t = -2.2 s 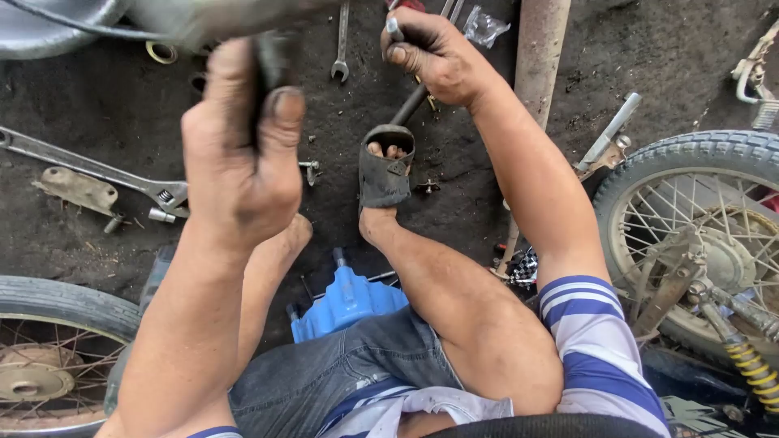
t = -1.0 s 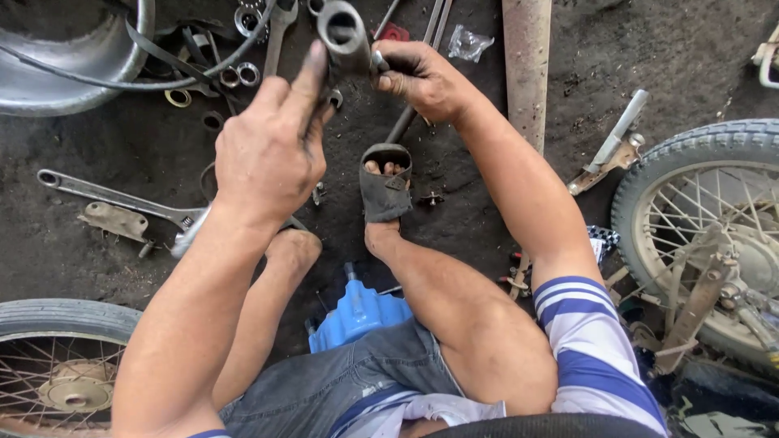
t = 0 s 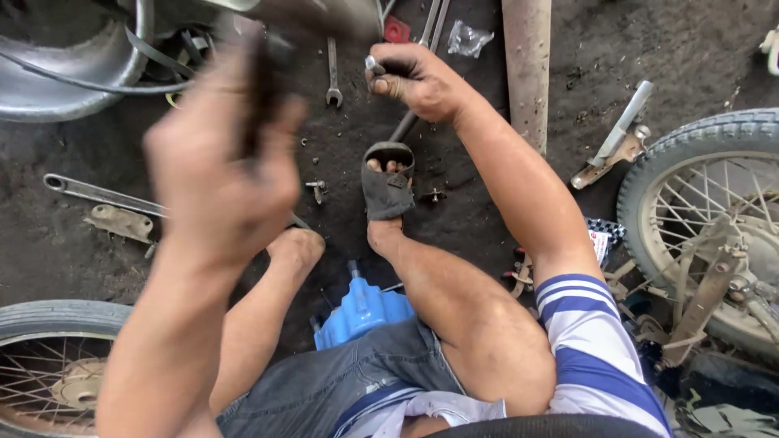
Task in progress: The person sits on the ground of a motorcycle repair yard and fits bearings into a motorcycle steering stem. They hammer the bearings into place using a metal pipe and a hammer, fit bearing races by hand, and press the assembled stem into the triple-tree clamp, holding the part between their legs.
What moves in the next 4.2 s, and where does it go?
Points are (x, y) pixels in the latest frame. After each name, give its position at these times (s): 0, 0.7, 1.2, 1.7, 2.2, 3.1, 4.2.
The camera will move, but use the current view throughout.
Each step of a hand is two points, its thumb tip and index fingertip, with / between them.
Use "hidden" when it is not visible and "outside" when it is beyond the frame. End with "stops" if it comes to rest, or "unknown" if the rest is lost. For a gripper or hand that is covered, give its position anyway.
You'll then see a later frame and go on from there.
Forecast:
hammer with steel pipe head: (274, 49) (196, 66) (208, 76) (343, 79) (286, 109) (130, 99) (142, 95)
short steel punch: (375, 67) (397, 46) (385, 81) (400, 90) (380, 124) (454, 121) (476, 92)
steering stem with lower triple clamp: (408, 122) (408, 122) (408, 122) (408, 122) (408, 122) (416, 106) (389, 114)
left hand: (281, 107)/(255, 27) (224, 126)/(165, 60) (232, 136)/(181, 70) (331, 136)/(321, 80) (291, 143)/(275, 98) (178, 145)/(125, 97) (178, 150)/(154, 97)
right hand: (368, 91)/(377, 88) (383, 63)/(389, 73) (372, 99)/(389, 100) (381, 110)/(378, 103) (380, 124)/(368, 106) (439, 129)/(462, 119) (462, 92)/(465, 85)

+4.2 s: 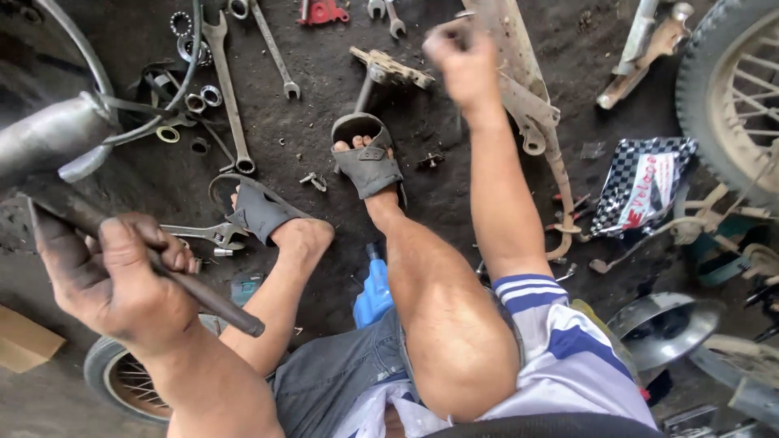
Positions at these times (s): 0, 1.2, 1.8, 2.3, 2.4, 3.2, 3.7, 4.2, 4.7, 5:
hammer with steel pipe head: (61, 195) (61, 237) (73, 227) (221, 112) (62, 147) (142, 141) (227, 83) (147, 128) (94, 190) (96, 191)
short steel punch: (460, 39) (332, 47) (314, 77) (324, 76) (313, 64) (315, 59) (323, 76) (327, 61) (418, 77) (368, 68)
steering stem with lower triple clamp: (380, 73) (380, 73) (380, 73) (380, 73) (380, 73) (380, 73) (380, 73) (380, 73) (373, 85) (347, 92)
left hand: (113, 225)/(70, 192) (119, 251)/(56, 231) (132, 245)/(61, 226) (244, 167)/(182, 118) (128, 230)/(70, 175) (191, 189)/(115, 152) (240, 144)/(187, 82) (197, 177)/(132, 140) (138, 216)/(70, 186) (142, 220)/(75, 189)
right hand: (442, 46)/(445, 37) (321, 19)/(334, 44) (299, 99)/(332, 96) (310, 103)/(308, 95) (312, 100)/(332, 86) (309, 98)/(329, 81) (319, 106)/(333, 96) (318, 91)/(337, 77) (416, 85)/(410, 74) (353, 78)/(334, 59)

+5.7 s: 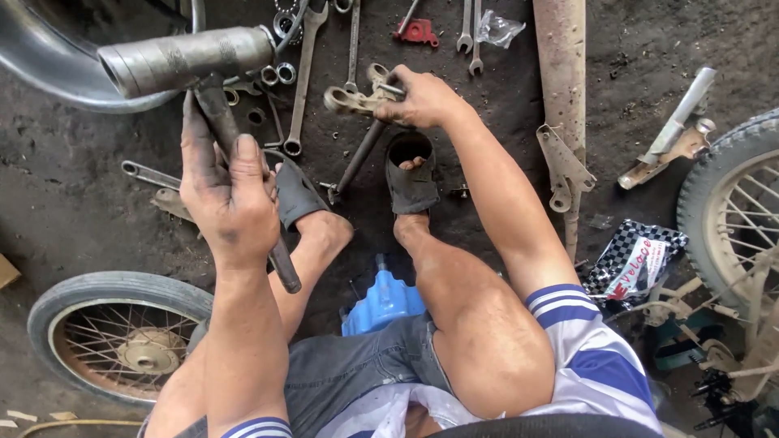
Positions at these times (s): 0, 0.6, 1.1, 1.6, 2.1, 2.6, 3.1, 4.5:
hammer with steel pipe head: (209, 97) (184, 120) (125, 153) (146, 148) (153, 138) (160, 135) (168, 136) (252, 38)
short steel punch: (392, 89) (342, 75) (450, 76) (434, 25) (419, 38) (401, 37) (406, 28) (451, 50)
steering stem with lower triple clamp: (375, 112) (330, 85) (409, 86) (411, 99) stops
left hand: (245, 142)/(200, 94) (225, 149)/(152, 103) (146, 142)/(99, 115) (178, 149)/(114, 119) (188, 149)/(125, 116) (197, 154)/(132, 119) (206, 159)/(137, 119) (270, 96)/(230, 30)
right hand: (385, 118)/(393, 82) (341, 112)/(331, 62) (430, 94)/(435, 53) (468, 13)/(432, 26) (403, 42)/(417, 69) (399, 22)/(391, 33) (396, 38)/(401, 51) (405, 54)/(426, 64)

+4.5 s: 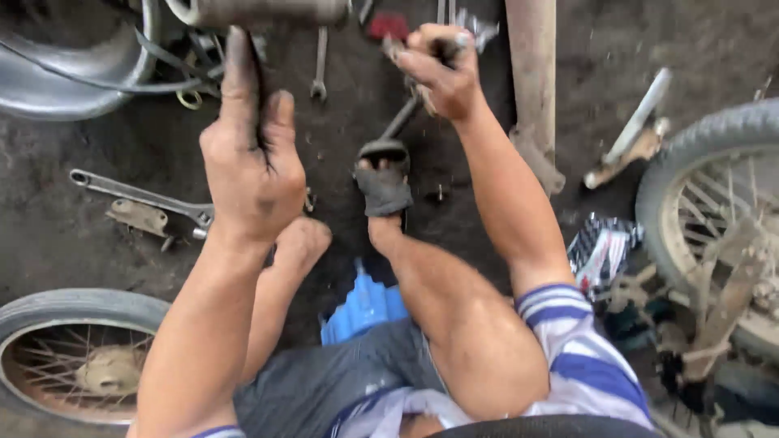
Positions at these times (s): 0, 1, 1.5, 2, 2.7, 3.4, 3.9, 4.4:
hammer with steel pipe head: (258, 30) (369, 19) (344, 25) (320, 19) (353, 0) outside outside hidden
short steel punch: (453, 46) (405, 50) (407, 33) (424, 51) (411, 29) (453, 32) (447, 27) (447, 27)
left hand: (274, 94)/(236, 23) (347, 89)/(332, 7) (314, 111)/(308, 77) (313, 93)/(297, 7) (329, 94)/outside (367, 24)/outside (401, 12)/outside outside
right hand: (406, 49)/(427, 60) (370, 78)/(401, 72) (374, 81)/(410, 74) (382, 80)/(423, 79) (379, 68)/(407, 70) (399, 48)/(442, 55) (398, 36)/(435, 47) (396, 53)/(437, 61)

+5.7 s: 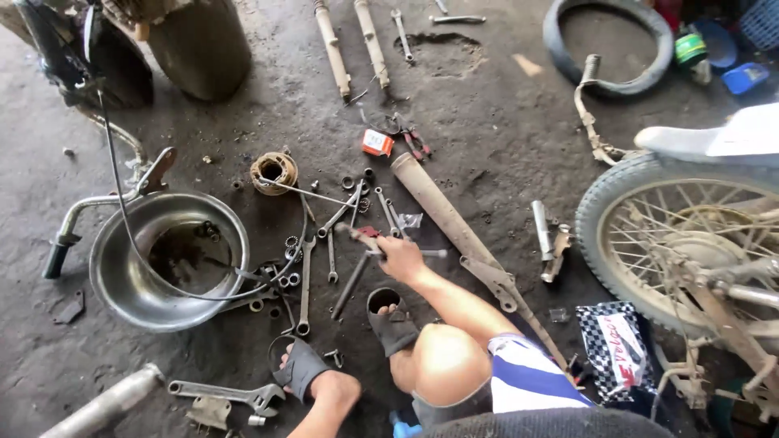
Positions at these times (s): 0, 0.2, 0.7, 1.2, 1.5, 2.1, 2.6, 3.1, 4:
hammer with steel pipe head: (107, 408) (100, 413) outside (202, 357) (201, 360) (173, 391) (181, 372) (135, 390) outside
steering stem with lower triple clamp: (365, 253) (365, 263) (375, 287) stops
long dark screwdriver: hidden hidden hidden outside (528, 34) (530, 165) (371, 55) (375, 171) (377, 254)
left hand: (346, 437)/(330, 424) (343, 412)/(333, 403) (326, 394)/(323, 400) (215, 404)/(191, 371) (213, 387)/(207, 376) (186, 399)/(192, 394) (195, 380)/(200, 377) (153, 396)/(182, 425) outside
right hand: (382, 260)/(382, 250) (387, 267)/(391, 256) (410, 263)/(418, 259) (563, 37)/(562, 32) (578, 106)/(575, 112) (596, 156)/(596, 141) (432, 114)/(342, 78) (325, 379)/(311, 376) (371, 230)/(376, 242)

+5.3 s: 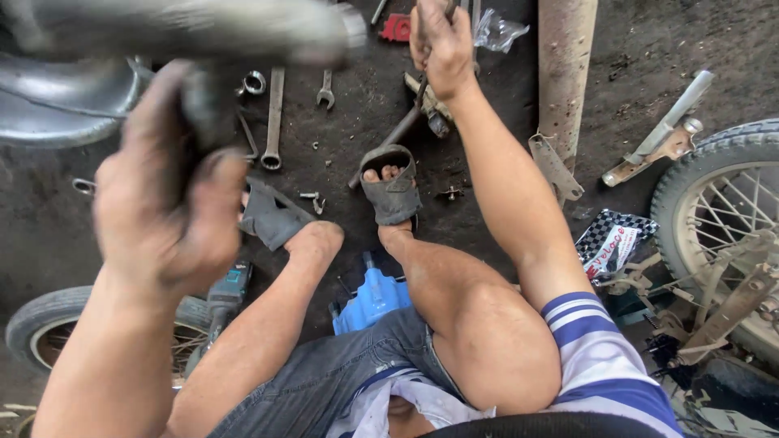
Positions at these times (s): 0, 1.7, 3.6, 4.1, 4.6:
hammer with steel pipe head: (204, 73) hidden (60, 180) (113, 174) (85, 170)
long dark screwdriver: (432, 51) (430, 60) (464, 85) (419, 80) (445, 71)
right hand: (428, 3)/(418, 49) (436, 8)/(430, 51) (459, 111)/(449, 83) (461, 34)/(438, 53) (473, 35)/(456, 62)

